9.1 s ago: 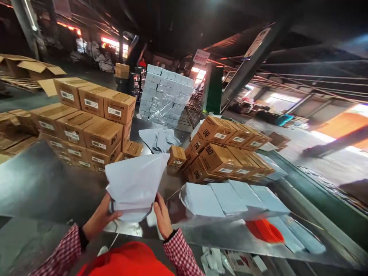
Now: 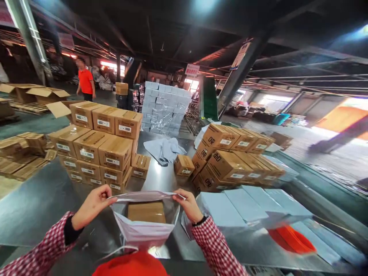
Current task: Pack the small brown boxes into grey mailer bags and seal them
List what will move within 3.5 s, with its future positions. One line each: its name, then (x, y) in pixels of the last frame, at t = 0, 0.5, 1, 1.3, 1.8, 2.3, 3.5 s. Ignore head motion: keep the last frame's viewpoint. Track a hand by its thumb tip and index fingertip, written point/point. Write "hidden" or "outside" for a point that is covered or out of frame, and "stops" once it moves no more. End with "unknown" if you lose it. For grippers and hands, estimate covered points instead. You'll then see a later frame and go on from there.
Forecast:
grey mailer bag: (145, 225) (151, 222) (154, 214) (149, 219) (143, 218) (151, 205) (147, 211)
brown cardboard box: (146, 212) (148, 206) (150, 204) (148, 206) (149, 205) hidden hidden
left hand: (117, 194)/(107, 199) (151, 246)/(156, 223) (147, 232)/(152, 212) (138, 240)/(148, 232) (123, 205)/(121, 199) (115, 206)/(117, 210) (144, 228)/(148, 222)
right hand: (170, 194)/(171, 197) (173, 191)/(168, 194) (169, 243)/(154, 238) (160, 234)/(152, 224) (162, 234)/(152, 222) (112, 209)/(107, 205) (129, 223)/(123, 224)

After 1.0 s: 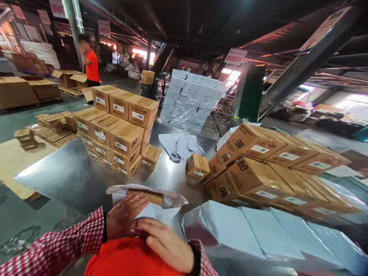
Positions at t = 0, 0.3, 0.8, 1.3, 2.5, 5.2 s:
grey mailer bag: (148, 209) (143, 211) (137, 208) (146, 199) (144, 203) (148, 204)
left hand: (139, 223)/(148, 205) (128, 227)/(139, 223) (120, 190)/(121, 184) (111, 190)/(115, 193) (138, 218)/(143, 214) (117, 216)/(119, 213)
right hand: (153, 244)/(141, 232) (151, 230)/(145, 217) (152, 231)/(145, 215) (108, 191)/(105, 186) (123, 208)/(117, 208) unknown

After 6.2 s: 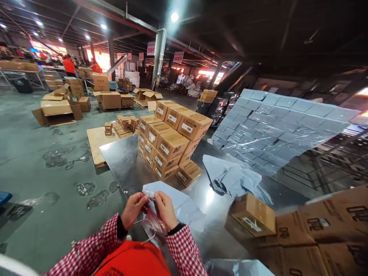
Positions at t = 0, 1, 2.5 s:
left hand: (151, 195)/(148, 203) (138, 191)/(144, 190) (170, 207)/(176, 196)
right hand: (154, 192)/(156, 203) (146, 206)/(144, 207) (163, 261)/(153, 267)

